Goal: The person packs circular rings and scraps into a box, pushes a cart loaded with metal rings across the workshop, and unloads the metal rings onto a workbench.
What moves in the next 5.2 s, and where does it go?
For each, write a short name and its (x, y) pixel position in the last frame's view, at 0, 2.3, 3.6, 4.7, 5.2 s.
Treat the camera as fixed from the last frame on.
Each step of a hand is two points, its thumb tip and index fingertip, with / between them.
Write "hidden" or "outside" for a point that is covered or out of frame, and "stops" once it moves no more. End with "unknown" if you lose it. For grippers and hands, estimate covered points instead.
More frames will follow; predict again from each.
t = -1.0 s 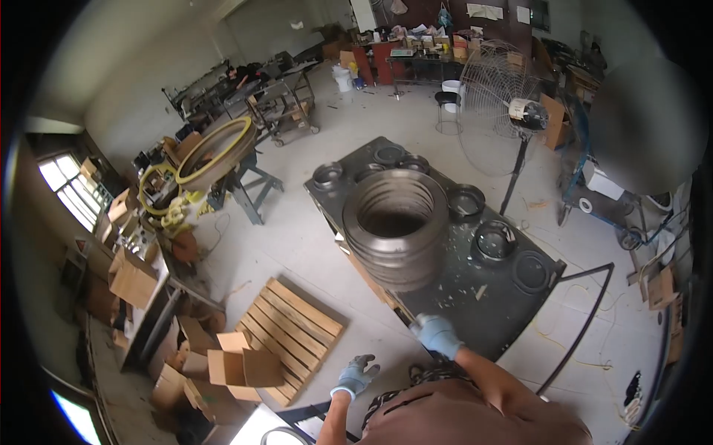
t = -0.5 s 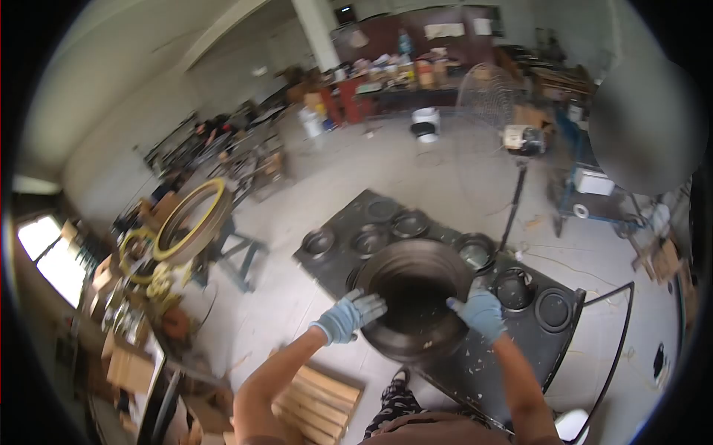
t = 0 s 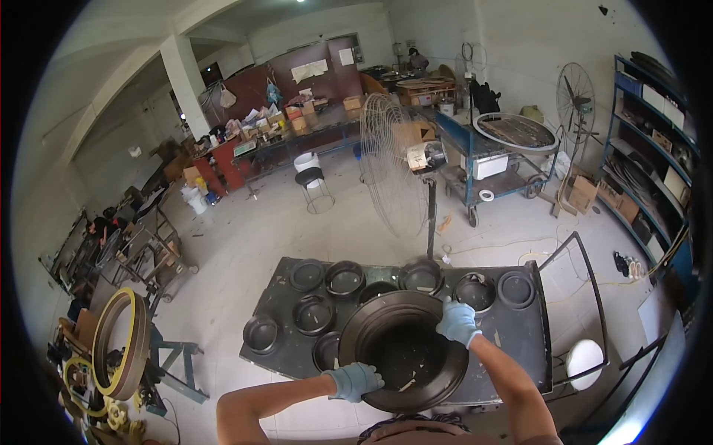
large grey metal ring: (403, 350) (541, 423) hidden hidden hidden
large grey metal ring: hidden hidden (587, 443) (414, 357) (407, 351)
left hand: (360, 396)/(374, 385) (549, 372)/(535, 372) outside (371, 351)/(345, 329) (366, 344)/(348, 326)
right hand: (444, 325)/(450, 307) outside/(577, 432) unknown

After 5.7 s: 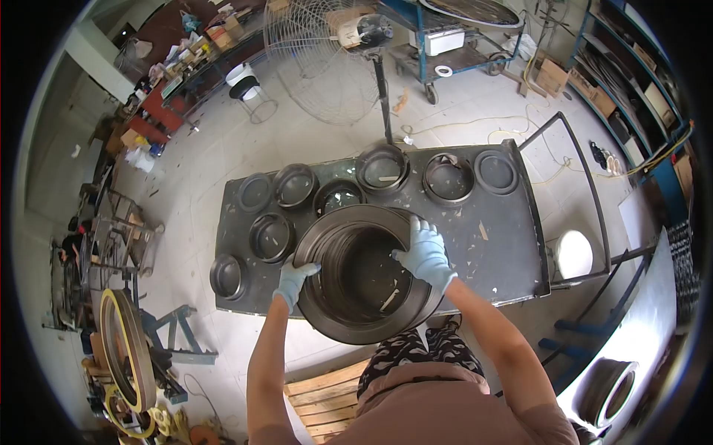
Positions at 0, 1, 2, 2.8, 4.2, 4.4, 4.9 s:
large grey metal ring: (365, 273) (599, 338) (627, 395) stops
large grey metal ring: hidden hidden hidden (452, 288) (410, 270) (413, 268) (458, 307)
left hand: (319, 267)/(303, 253) (552, 306)/(523, 290) (644, 359)/(637, 351) (576, 370)/(568, 365) (367, 251)/(357, 233) (381, 250)/(362, 236) (405, 296)/(409, 298)
right hand: (397, 254)/(416, 218) (594, 313)/(601, 288) (614, 418)/(614, 418) (648, 389)/(649, 386) (460, 269)/(476, 254) (457, 269)/(477, 257) (495, 306)/(505, 295)

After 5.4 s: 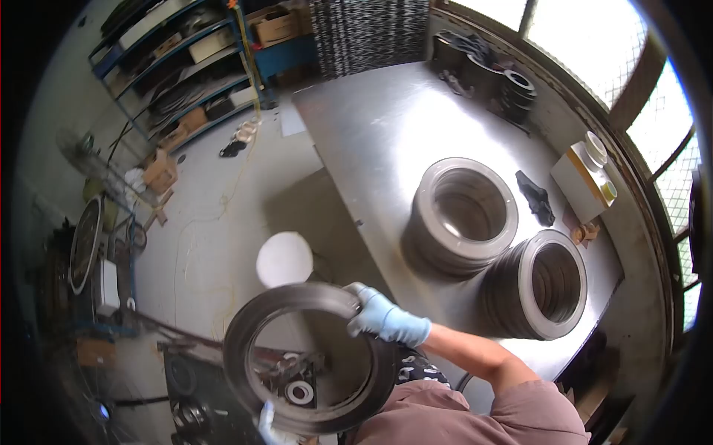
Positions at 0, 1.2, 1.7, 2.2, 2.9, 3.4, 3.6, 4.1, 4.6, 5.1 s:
large grey metal ring: (310, 357) (471, 198) (471, 198) (471, 198) (471, 198) (471, 198) (471, 198) (471, 198) hidden hidden
large grey metal ring: hidden hidden outside outside outside outside outside (320, 341) (477, 187) (473, 189)
left hand: (266, 404)/(271, 394) (357, 297)/(347, 315) outside outside outside outside outside (244, 394)/(236, 373) (444, 168)/(401, 153) (432, 185)/(414, 204)
right hand: (350, 330)/(341, 298) (520, 170)/(513, 175) (256, 356)/(237, 342) outside outside outside/(243, 443) outside/(239, 437) (382, 310)/(395, 280) (520, 186)/(532, 173) (515, 187)/(521, 180)

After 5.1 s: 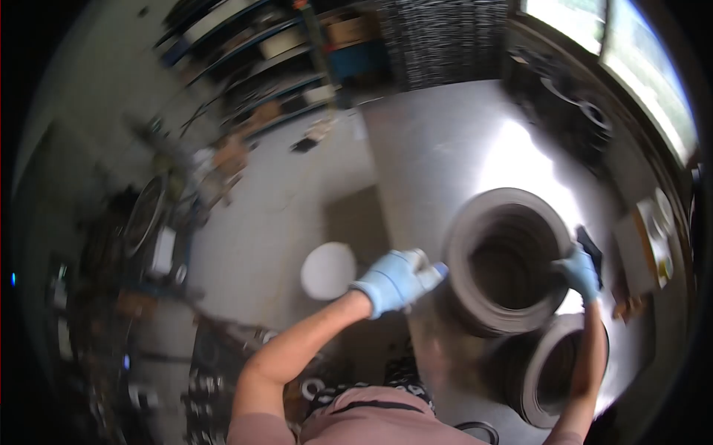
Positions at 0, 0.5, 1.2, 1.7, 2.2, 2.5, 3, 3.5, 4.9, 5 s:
large grey metal ring: hidden outside outside outside outside outside (553, 401) (571, 369) hidden hidden
dark flat-top metal cart: (239, 373) (239, 373) (239, 373) (239, 373) (239, 373) (239, 373) (239, 373) (239, 373) (244, 421) (243, 421)
left hand: (443, 271)/(423, 281) (288, 428)/(293, 431) outside outside outside outside/(307, 443) (522, 393)/(504, 351) (499, 435)/(489, 405) (329, 444)/(337, 442) (316, 433)/(322, 431)
right hand: (556, 264)/(567, 256) (278, 347)/(270, 335) (232, 431)/(223, 421) outside/(231, 437) (263, 440)/(257, 417) outside/(394, 444) (579, 425)/(583, 419) (622, 377)/(618, 379) (213, 327)/(217, 329) (218, 324)/(227, 327)

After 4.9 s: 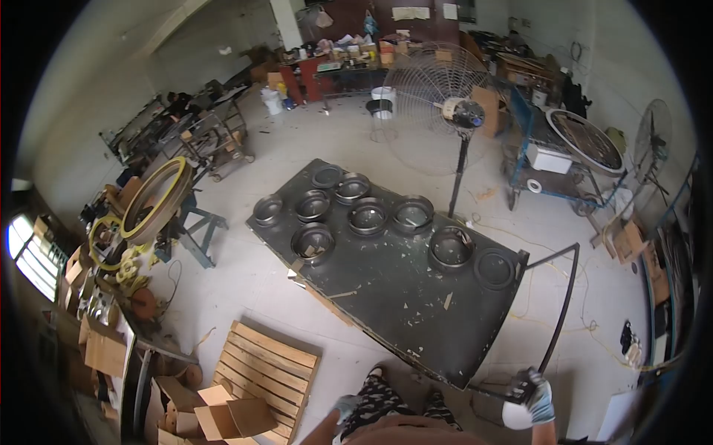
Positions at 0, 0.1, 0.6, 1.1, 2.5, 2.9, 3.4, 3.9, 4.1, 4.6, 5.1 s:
dark flat-top metal cart: (384, 267) (385, 266) (393, 265) (403, 276) (405, 291) (416, 291) (418, 291) (418, 292) (417, 292) (416, 289) (422, 292)
left hand: (360, 398)/(359, 400) (380, 401)/(377, 398) (501, 376)/(495, 362) (508, 412)/(496, 397) (445, 408)/(439, 401) (452, 412)/(448, 406) (451, 412)/(447, 407) (449, 410)/(446, 404) (448, 408)/(445, 401) (441, 402)/(438, 394) (449, 397)/(440, 389)
right hand: (533, 373)/(528, 371) (532, 373)/(526, 381) (518, 372)/(509, 377) (549, 369)/(553, 359) (516, 333)/(519, 326) (521, 334)/(521, 329) (520, 337)/(522, 330) (518, 336)/(519, 327) (517, 332)/(518, 325) (514, 327)/(514, 321) (463, 398)/(457, 388)

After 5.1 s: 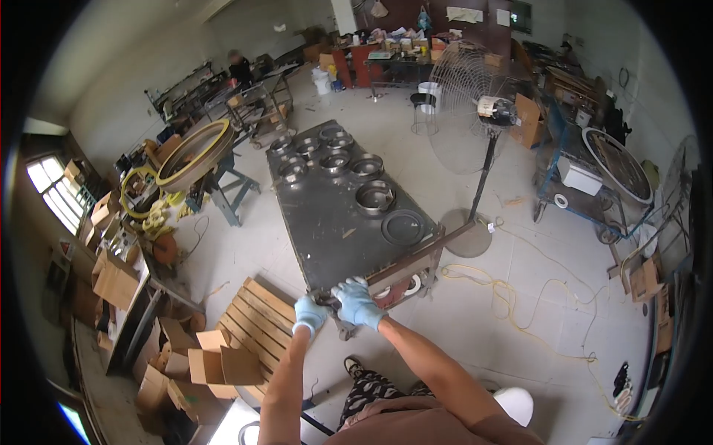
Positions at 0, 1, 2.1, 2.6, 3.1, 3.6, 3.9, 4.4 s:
dark flat-top metal cart: (340, 207) (336, 188) (352, 237) stops
small dark metal ring: (293, 169) (293, 169) (303, 166) (289, 188) (215, 311) (183, 359) (180, 395) (180, 401)
left hand: (332, 307)/(328, 296) (291, 264)/(294, 269) (301, 170)/(298, 165) (294, 186)/(299, 176) (233, 314)/(242, 318) (202, 345)/(206, 348) (259, 311)/(263, 311) (262, 274)/(265, 275)
right hand: (340, 309)/(337, 295) (416, 294)/(416, 292) (312, 171)/(323, 172) (300, 204)/(305, 205) (210, 318)/(207, 324) (179, 353)/(176, 353) (176, 383)/(170, 381) (208, 368)/(207, 374)

